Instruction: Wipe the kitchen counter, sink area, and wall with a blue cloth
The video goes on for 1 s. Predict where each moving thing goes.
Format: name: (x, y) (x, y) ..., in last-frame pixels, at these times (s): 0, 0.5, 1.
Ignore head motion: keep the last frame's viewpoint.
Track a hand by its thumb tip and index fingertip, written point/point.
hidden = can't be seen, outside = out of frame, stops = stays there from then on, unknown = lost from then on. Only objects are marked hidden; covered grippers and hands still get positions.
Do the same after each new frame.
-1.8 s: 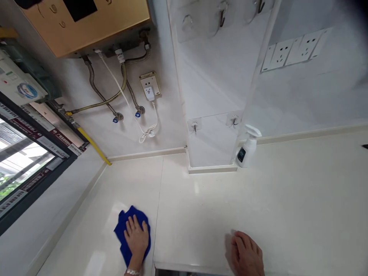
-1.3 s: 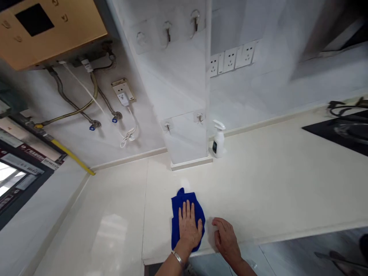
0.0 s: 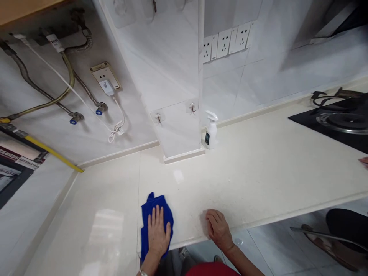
blue cloth: (156, 225) (190, 212) (207, 205)
left hand: (165, 223)/(162, 208) (204, 220)/(201, 201) (226, 216)/(224, 197)
right hand: (211, 221)/(205, 221) (219, 220)/(212, 216) (238, 211)/(234, 210)

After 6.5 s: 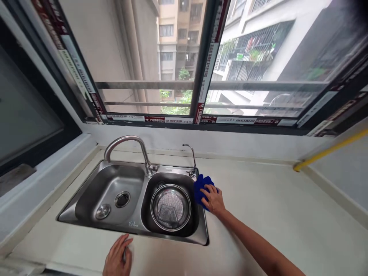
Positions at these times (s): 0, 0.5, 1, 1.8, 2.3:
blue cloth: (205, 191) (215, 242) (217, 243) (208, 172) (207, 164)
right hand: (204, 197)/(200, 190) (220, 256)/(211, 243) (223, 264)/(214, 249) (206, 173)/(206, 169) (203, 163)/(205, 159)

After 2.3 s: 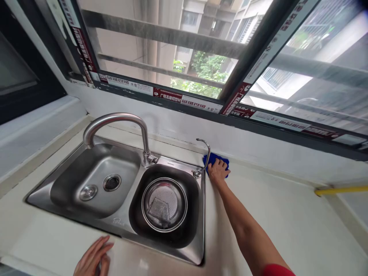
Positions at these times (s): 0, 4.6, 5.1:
blue cloth: (216, 164) (191, 157) (196, 161)
right hand: (211, 163)/(215, 158) (187, 161)/(190, 154) (195, 160)/(197, 155)

